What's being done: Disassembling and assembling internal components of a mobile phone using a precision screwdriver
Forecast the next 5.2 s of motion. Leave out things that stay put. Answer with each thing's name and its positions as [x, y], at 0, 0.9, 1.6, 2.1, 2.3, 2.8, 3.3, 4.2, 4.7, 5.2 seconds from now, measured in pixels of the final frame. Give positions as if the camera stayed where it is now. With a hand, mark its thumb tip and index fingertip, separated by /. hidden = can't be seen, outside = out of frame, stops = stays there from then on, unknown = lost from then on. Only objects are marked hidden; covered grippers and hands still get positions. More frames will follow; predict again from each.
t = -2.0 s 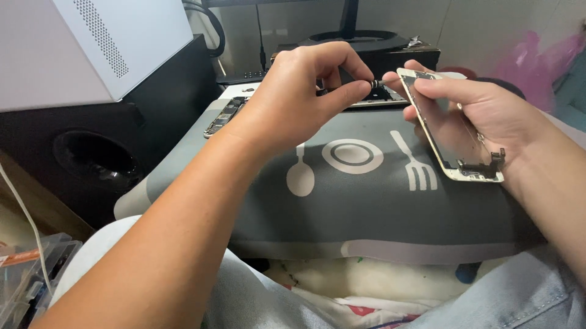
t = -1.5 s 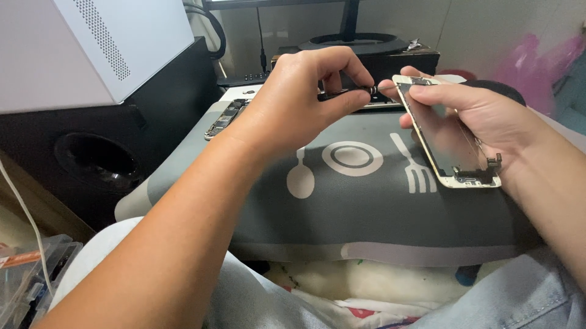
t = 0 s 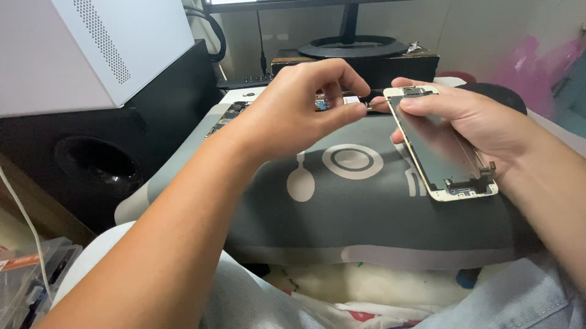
black precision screwdriver: [359, 101] hidden hidden [328, 77] [375, 98] [381, 109] [379, 110] [364, 125] [367, 129] [360, 131]
white-framed phone screen assembly: [440, 143] [440, 140] [441, 139] [438, 119] [435, 121] [432, 122] [432, 122] [424, 129] stops
thin metal screen shield plate: [439, 143] [439, 140] [440, 138] [439, 119] [435, 121] [432, 122] [432, 122] [424, 129] stops
left hand: [362, 108]/[365, 100] [258, 124]/[277, 131] [261, 126]/[283, 131] [325, 84]/[320, 86] [367, 101]/[367, 103] [376, 112]/[375, 116] [373, 113]/[375, 118] [373, 110]/[344, 144] [366, 136]/[371, 120] [360, 115]/[354, 139]
right hand: [406, 102]/[397, 89] [408, 101]/[401, 88] [410, 101]/[403, 88] [424, 83]/[400, 81] [421, 84]/[398, 88] [420, 85]/[398, 88] [420, 87]/[397, 89] [406, 95]/[382, 103] stops

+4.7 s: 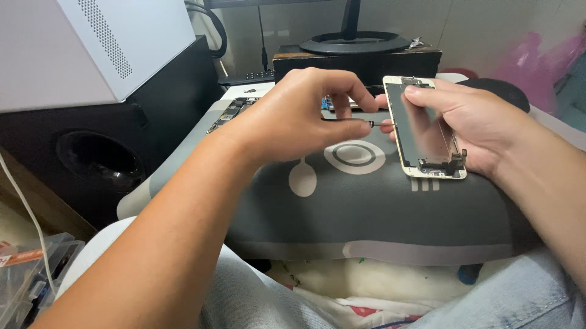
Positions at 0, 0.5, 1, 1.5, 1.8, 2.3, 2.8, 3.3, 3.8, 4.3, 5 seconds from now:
black precision screwdriver: [369, 123] [361, 126] [361, 127] [295, 118] [301, 111] [312, 96] [325, 80] [301, 58] [346, 88] [392, 118] [390, 119]
white-framed phone screen assembly: [424, 127] [423, 128] [422, 128] [423, 126] [423, 127] [423, 127] [420, 114] [366, 105] [424, 77] stops
thin metal screen shield plate: [424, 126] [423, 127] [422, 127] [423, 125] [423, 126] [423, 126] [420, 112] [366, 104] [424, 76] stops
left hand: [368, 130]/[373, 115] [362, 110]/[356, 134] [363, 116]/[368, 126] [282, 120]/[299, 119] [281, 131]/[304, 125] [282, 127]/[307, 127] [351, 88]/[314, 118] [319, 63]/[303, 90] [396, 107]/[387, 91] [401, 129]/[403, 121] [401, 129]/[404, 120]
right hand: [406, 92]/[385, 96] [405, 93]/[386, 97] [403, 93]/[381, 100] [408, 91]/[389, 97] [408, 93]/[388, 98] [408, 93]/[389, 98] [421, 88]/[399, 84] [459, 28]/[362, 85] [454, 47]/[406, 52] [446, 49]/[403, 47] [440, 49]/[405, 60]

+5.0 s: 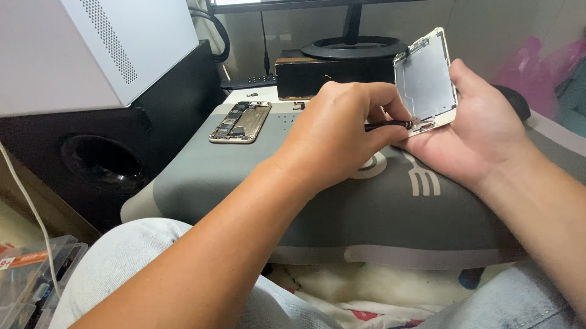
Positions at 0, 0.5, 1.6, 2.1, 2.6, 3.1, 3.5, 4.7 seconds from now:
black precision screwdriver: [392, 124] [390, 124] [386, 130] [390, 134] [397, 131] [295, 105] hidden [364, 116]
white-framed phone screen assembly: [426, 82] [420, 77] [413, 76] [413, 76] [412, 76] [426, 81] stops
thin metal screen shield plate: [426, 81] [420, 77] [412, 76] [412, 75] [411, 75] [426, 81] stops
small metal home button bracket: [426, 123] [421, 126] [414, 128] [414, 128] [413, 128] [424, 124] [425, 124] [419, 118]
left hand: [403, 135]/[405, 126] [393, 139]/[395, 124] [397, 142]/[398, 126] [391, 119]/[389, 140] [385, 126]/[392, 134] [307, 111]/[313, 112] [294, 126]/[307, 131] [382, 126]/[376, 127]
right hand: [441, 56]/[407, 67] [434, 54]/[415, 71] [411, 63]/[408, 84] [406, 65]/[388, 82] [418, 61]/[399, 69] [442, 62]/[406, 82] [439, 63]/[405, 80] [435, 74]/[402, 70]

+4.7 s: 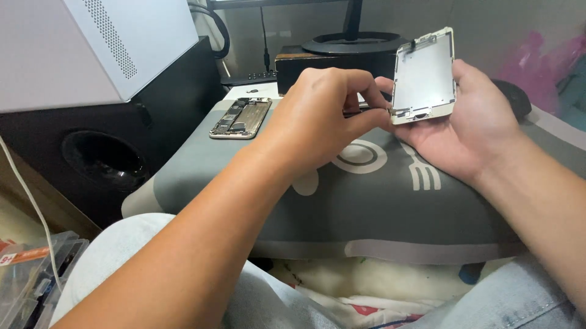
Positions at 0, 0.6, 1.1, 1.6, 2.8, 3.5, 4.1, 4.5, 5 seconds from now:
black precision screwdriver: [364, 110] [364, 117] [369, 121] [369, 122] [370, 122] [375, 123] [371, 129] [384, 128] hidden
white-framed phone screen assembly: [423, 77] [418, 75] [410, 75] [406, 73] [408, 73] [406, 74] [405, 75] [407, 74] [427, 80]
thin metal screen shield plate: [423, 76] [418, 74] [410, 74] [406, 73] [408, 72] [406, 73] [405, 74] [407, 73] [427, 79]
small metal home button bracket: [419, 112] [414, 116] [410, 121] [410, 122] [412, 122] [410, 123] [410, 122] [410, 122] [424, 114]
left hand: [382, 120]/[376, 121] [377, 127]/[372, 130] [380, 135]/[378, 123] [382, 133]/[373, 133] [378, 135]/[378, 126] [377, 126]/[379, 124] [368, 112]/[376, 128] [377, 125]/[382, 132] [291, 114]/[304, 118]
right hand: [436, 67]/[403, 64] [428, 64]/[398, 66] [415, 59]/[398, 72] [423, 56]/[394, 68] [418, 61]/[401, 73] [421, 60]/[390, 68] [421, 59]/[387, 66] [421, 58]/[390, 65] [442, 68]/[402, 64]

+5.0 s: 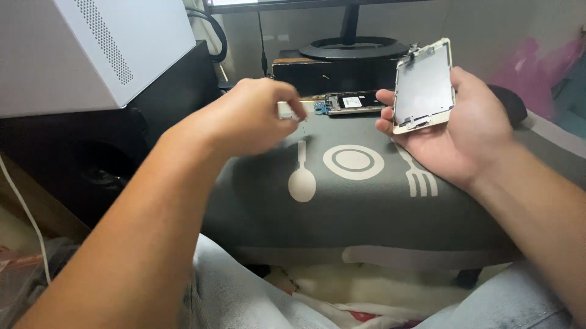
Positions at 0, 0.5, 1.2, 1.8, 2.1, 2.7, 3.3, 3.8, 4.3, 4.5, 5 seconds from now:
black precision screwdriver: hidden hidden [378, 103] [375, 115] [374, 115] [377, 113] [361, 129] [368, 140] [276, 81] [276, 90] [275, 91]
white-framed phone screen assembly: [423, 86] [422, 88] [412, 87] [403, 84] [401, 85] [404, 86] [437, 86] [435, 87] [434, 88] [433, 88] [429, 86]
thin metal screen shield plate: [423, 85] [422, 87] [412, 86] [403, 83] [401, 84] [404, 84] [437, 84] [435, 86] [434, 87] [433, 86] [429, 84]
small metal home button bracket: [420, 121] [421, 121] [410, 120] [404, 128] [404, 128] [392, 142] [378, 155] [384, 163] hidden hidden hidden
left hand: [288, 120]/[302, 123] [282, 136]/[298, 138] [392, 120]/[384, 122] [382, 136]/[383, 142] [382, 134]/[378, 142] [391, 133]/[393, 130] [373, 145]/[377, 146] [374, 159]/[367, 166] [288, 96]/[277, 90] [280, 106]/[274, 97] [279, 104]/[273, 99]
right hand: [438, 74]/[399, 70] [436, 76]/[399, 72] [422, 75]/[393, 70] [411, 75]/[377, 67] [406, 78]/[374, 69] [409, 81]/[386, 67] [462, 74]/[412, 75] [461, 75]/[412, 77] [459, 77]/[411, 75] [457, 77]/[411, 75] [448, 76]/[408, 72]

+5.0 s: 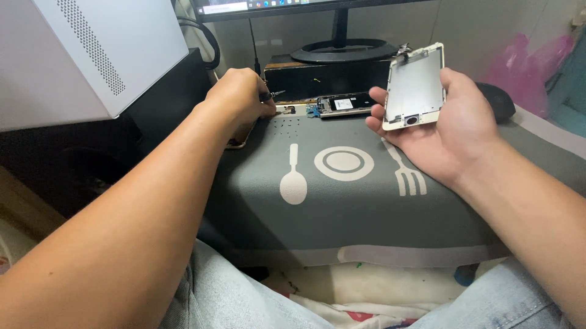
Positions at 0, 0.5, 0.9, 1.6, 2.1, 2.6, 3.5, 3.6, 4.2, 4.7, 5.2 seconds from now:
black precision screwdriver: [267, 96] [310, 64] [314, 62] [300, 59] [347, 86] [304, 62] [319, 81] [315, 72] [233, 49] [201, 60] hidden
white-framed phone screen assembly: [415, 87] [394, 88] [371, 106] [384, 107] [402, 90] [405, 95] [364, 115] [363, 116] [387, 95] [365, 97] [369, 101]
thin metal screen shield plate: [415, 85] [394, 86] [370, 104] [369, 96] [371, 92] [348, 88] [362, 111] [363, 110] [383, 91] [363, 93] [368, 95]
left hand: [271, 109]/[266, 104] [332, 66]/[331, 82] [333, 61]/[349, 55] [341, 56]/[326, 60] [379, 87]/[357, 110] [325, 74]/[354, 84] [360, 93]/[345, 99] [350, 73]/[330, 97] [256, 50]/[262, 63] [210, 70]/[213, 85] [263, 134]/[212, 122]
right hand: [432, 76]/[394, 74] [411, 76]/[363, 73] [376, 81]/[329, 85] [375, 79]/[344, 88] [376, 85]/[368, 80] [414, 81]/[387, 69] [369, 96]/[328, 84] [377, 103]/[355, 89] [404, 85]/[410, 89] [411, 71]/[409, 84] [421, 83]/[416, 73]

